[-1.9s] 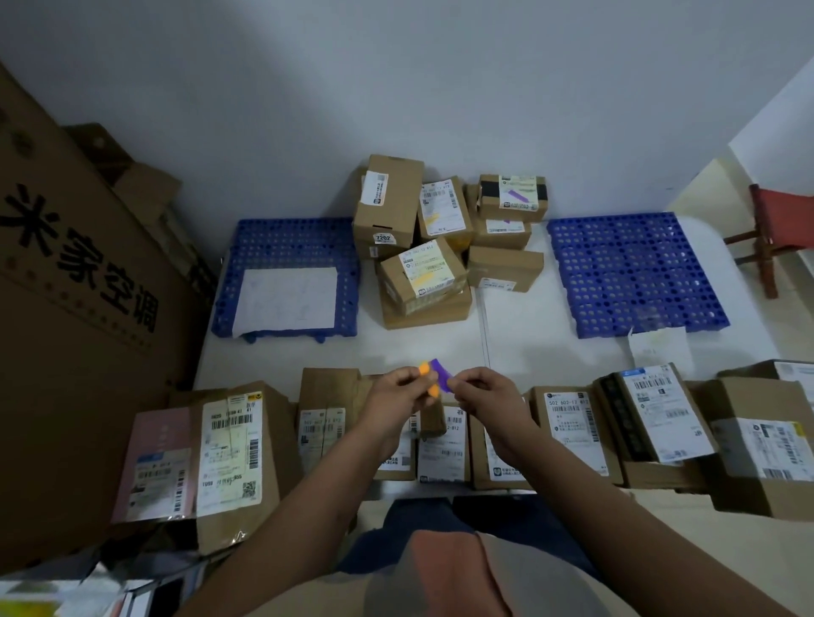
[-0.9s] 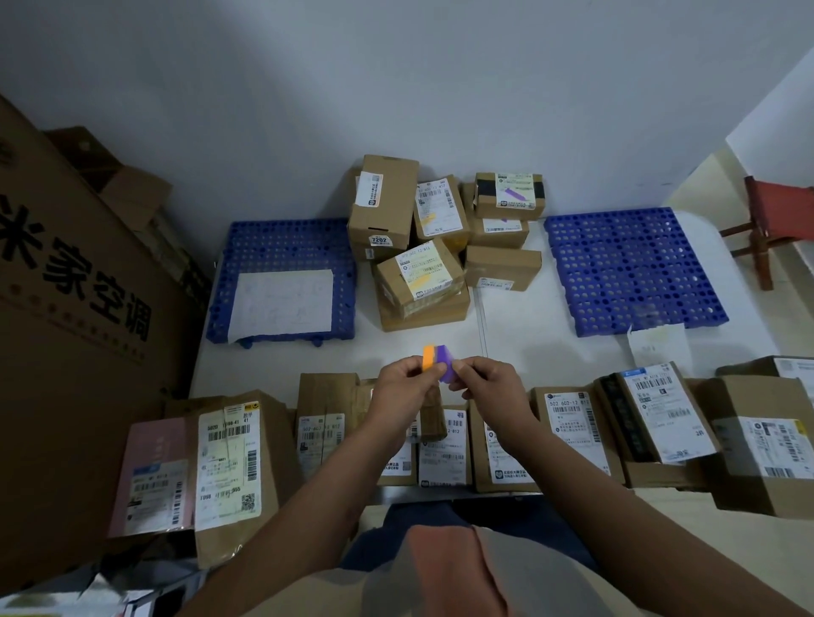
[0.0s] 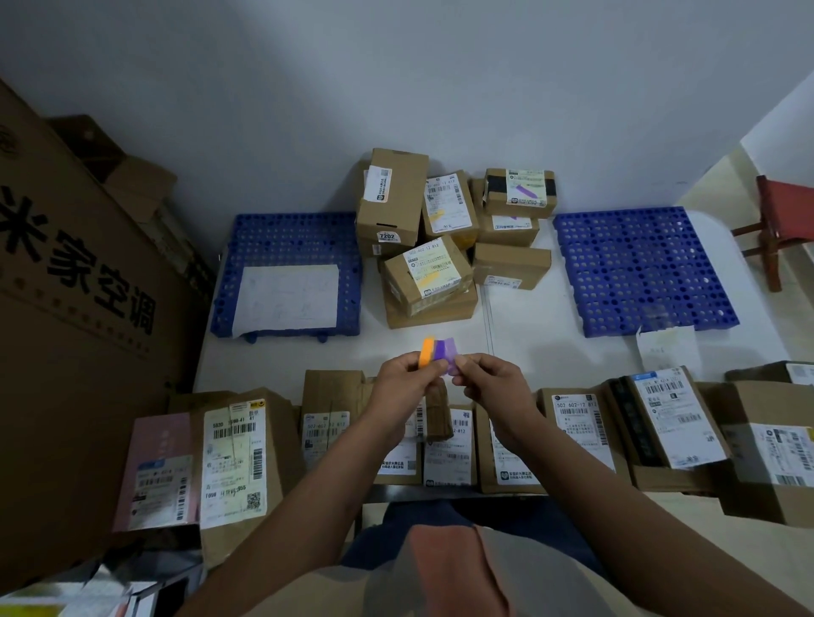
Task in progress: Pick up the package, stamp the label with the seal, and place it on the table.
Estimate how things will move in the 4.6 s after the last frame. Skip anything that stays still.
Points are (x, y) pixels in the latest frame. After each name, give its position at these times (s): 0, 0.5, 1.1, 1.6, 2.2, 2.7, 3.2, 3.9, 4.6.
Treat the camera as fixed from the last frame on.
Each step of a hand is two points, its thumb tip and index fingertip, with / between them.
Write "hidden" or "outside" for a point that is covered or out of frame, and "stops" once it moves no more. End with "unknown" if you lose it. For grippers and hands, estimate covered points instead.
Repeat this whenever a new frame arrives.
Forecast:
orange and purple sticky tab pad: (434, 352) (350, 373) (352, 391) (354, 392) (368, 380) (379, 323) (368, 270) (422, 303) (396, 366)
small cardboard box with red-marked label: (436, 415) (402, 409) (405, 410) (405, 408) (421, 403) (508, 308) (474, 193) (465, 194) (465, 194)
purple sticky tab: (450, 355) (433, 410) (387, 423) (392, 429) (408, 421) (499, 311) (460, 170) (444, 185) (444, 185)
left hand: (445, 361)/(449, 360) (364, 375)/(369, 382) (364, 397)/(368, 399) (365, 399)/(369, 399) (382, 390)/(384, 390) (391, 330)/(388, 331) (379, 279)/(378, 278) (433, 313)/(437, 313) (287, 404)/(263, 373)
right hand: (460, 360)/(449, 368) (420, 401)/(435, 422) (385, 421)/(392, 438) (394, 417)/(403, 437) (451, 387)/(462, 380) (549, 305)/(547, 313) (492, 194)/(481, 209) (436, 298)/(430, 300) (407, 358)/(403, 361)

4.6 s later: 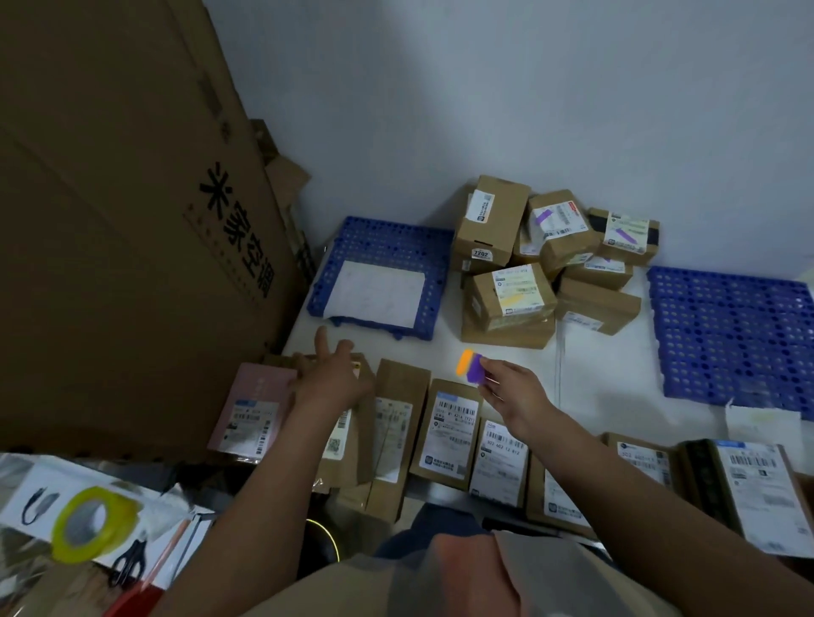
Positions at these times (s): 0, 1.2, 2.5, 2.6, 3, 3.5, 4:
orange and purple sticky tab pad: (471, 368) hidden (532, 383) (530, 383) (530, 379) (532, 376) (554, 392)
taped cardboard box with yellow-cornered label: (337, 426) (577, 352) (503, 415) stops
left hand: (368, 378)/(352, 348) (533, 387)/(538, 299) (511, 365)/(510, 369) (523, 377)/(516, 379) (518, 373)/(516, 381) (514, 367)/(520, 379) (493, 363)/(483, 382)
right hand: (482, 363)/(478, 365) (606, 344)/(572, 336) (545, 381)/(538, 383) (544, 379)/(537, 382) (540, 372)/(530, 374) (532, 373)/(523, 375) (549, 386)/(547, 387)

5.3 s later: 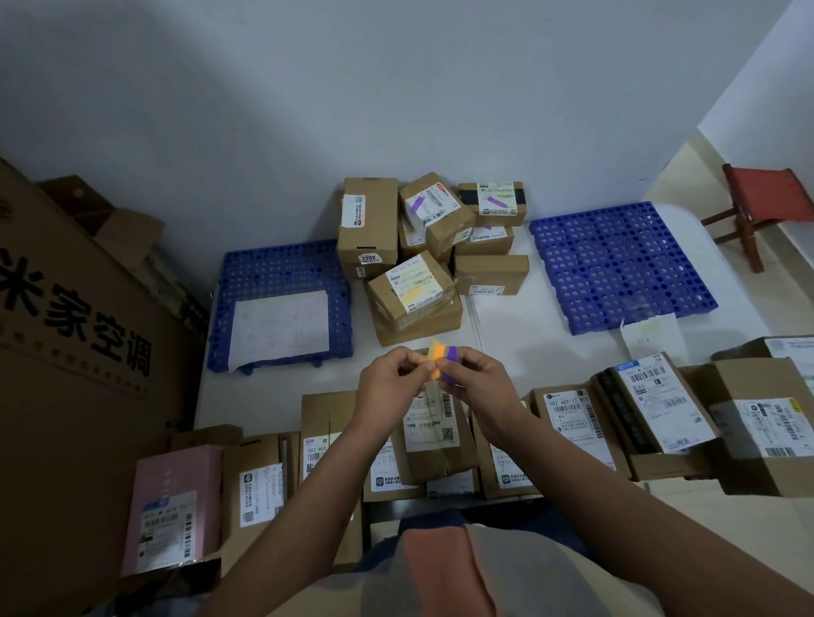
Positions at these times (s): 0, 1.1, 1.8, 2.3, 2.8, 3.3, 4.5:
orange and purple sticky tab pad: (444, 359) (443, 356) (449, 358) (467, 372) (450, 382) (472, 379) (545, 328)
taped cardboard box with yellow-cornered label: (431, 417) (431, 417) (431, 417) (431, 417) (431, 417) (431, 417) (518, 318)
orange sticky tab: hidden hidden (428, 361) (412, 387) (414, 391) (414, 396) (510, 306)
left hand: (430, 361)/(429, 365) (430, 358)/(431, 351) (429, 358)/(433, 363) (411, 383)/(403, 396) (407, 387)/(399, 395) (376, 359)/(358, 381) (507, 351)/(506, 332)
right hand: (440, 362)/(434, 358) (439, 357)/(432, 352) (444, 357)/(441, 354) (460, 370)/(459, 370) (446, 384)/(443, 385) (465, 382)/(463, 379) (539, 326)/(533, 323)

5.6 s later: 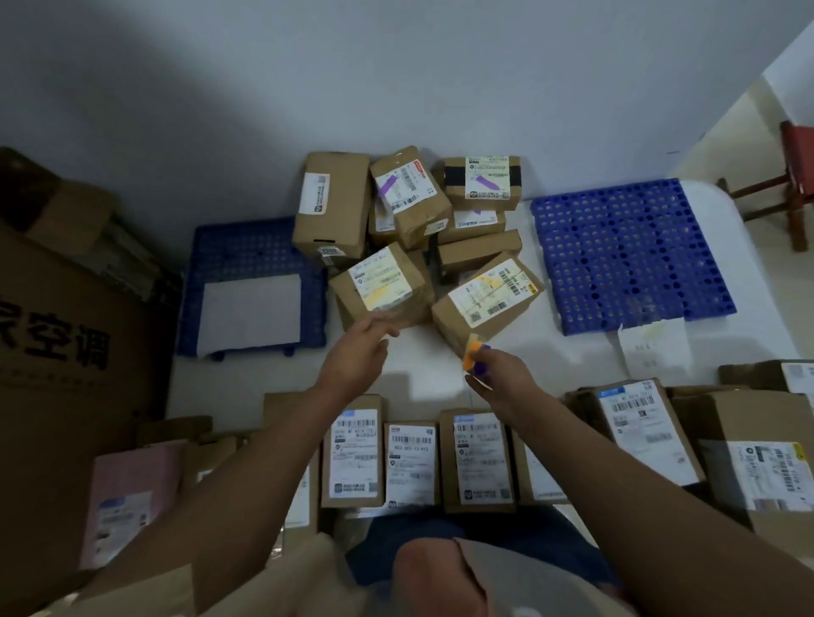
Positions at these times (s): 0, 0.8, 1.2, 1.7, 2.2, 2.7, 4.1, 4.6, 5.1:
orange and purple sticky tab pad: (476, 357) (331, 427) (281, 439) (277, 438) (251, 416) (339, 378) (311, 417) (289, 417) (322, 409)
pink box: (131, 502) (131, 502) (142, 496) (144, 493) (198, 430) (278, 387) (262, 451) stops
left hand: (382, 342)/(394, 333) (172, 446)/(144, 414) (177, 476)/(142, 444) (185, 491)/(171, 445) (196, 427)/(172, 373) (234, 435)/(225, 359) (267, 421)/(272, 416) (273, 416)/(281, 419) (226, 403)/(238, 418)
right hand: (469, 353)/(472, 355) (320, 424)/(328, 418) (268, 439)/(284, 429) (263, 438)/(278, 427) (233, 423)/(241, 416) (315, 375)/(327, 359) (304, 416)/(303, 413) (285, 414)/(277, 413) (314, 402)/(314, 403)

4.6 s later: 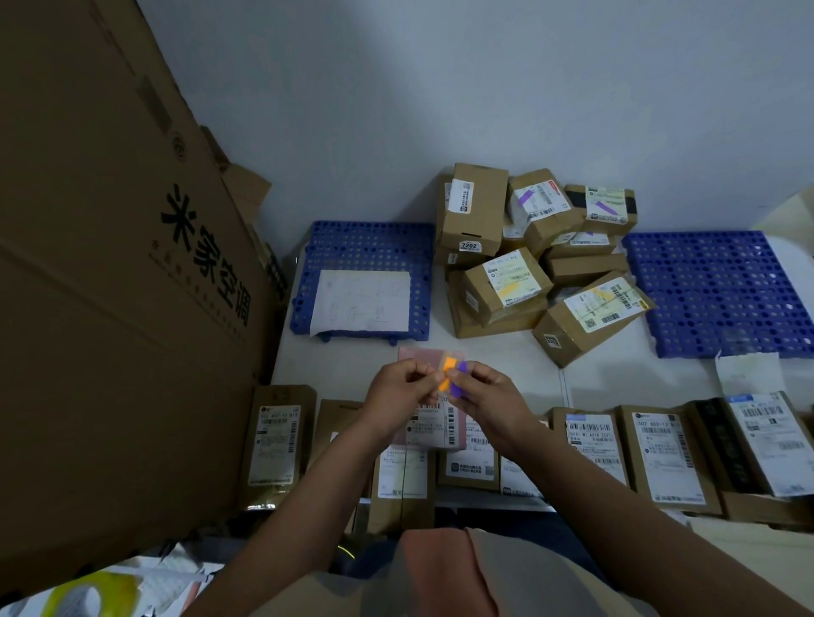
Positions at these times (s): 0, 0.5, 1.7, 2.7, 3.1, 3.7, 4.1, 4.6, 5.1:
orange and purple sticky tab pad: (453, 377) (473, 377) (453, 403) (559, 256) (551, 229) (457, 315) (424, 386) (412, 377) (487, 344)
pink box: (430, 405) (430, 405) (430, 405) (485, 196) (515, 179) (506, 183) stops
flat cardboard box with small white label: (334, 435) (334, 435) (334, 435) (334, 435) (334, 435) (334, 435) (340, 461) (380, 388) (431, 346)
orange sticky tab: hidden (405, 348) (427, 415) (482, 205) (523, 185) (515, 187) stops
left hand: (439, 373)/(441, 379) (399, 355)/(406, 371) (374, 387)/(368, 397) (480, 208)/(456, 197) (485, 209)/(455, 194) (360, 351)/(350, 333) (376, 459)/(341, 404) (391, 362)/(357, 340) (411, 353)/(398, 322)
right hand: (450, 373)/(442, 371) (467, 370)/(464, 371) (447, 398)/(442, 401) (552, 246)/(549, 243) (544, 219)/(540, 211) (447, 309)/(446, 307) (414, 379)/(414, 380) (402, 369)/(392, 373) (479, 335)/(456, 336)

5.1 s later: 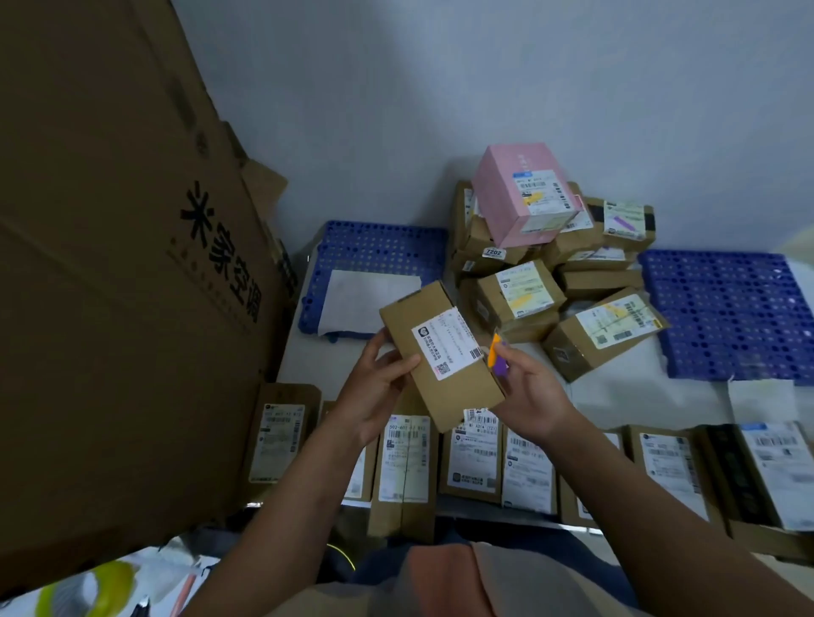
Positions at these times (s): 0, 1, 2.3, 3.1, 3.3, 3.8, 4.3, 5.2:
orange and purple sticky tab pad: (497, 356) (515, 353) (522, 363) (516, 406) (494, 408) (473, 385) (473, 370) (472, 360)
flat cardboard box with small white label: (441, 355) (451, 351) (463, 367) (477, 426) stops
left hand: (420, 361)/(408, 328) (395, 340)/(406, 336) (407, 376)/(419, 370) (437, 420)/(434, 425) (425, 391)/(415, 390) (476, 384)/(479, 386) (481, 369)/(483, 367) (480, 361)/(484, 358)
right hand: (490, 347)/(466, 346) (507, 350)/(501, 345) (515, 354)/(512, 354) (516, 404)/(511, 400) (499, 413)/(496, 404) (486, 390)/(482, 392) (489, 375)/(483, 380) (495, 364)/(494, 364)

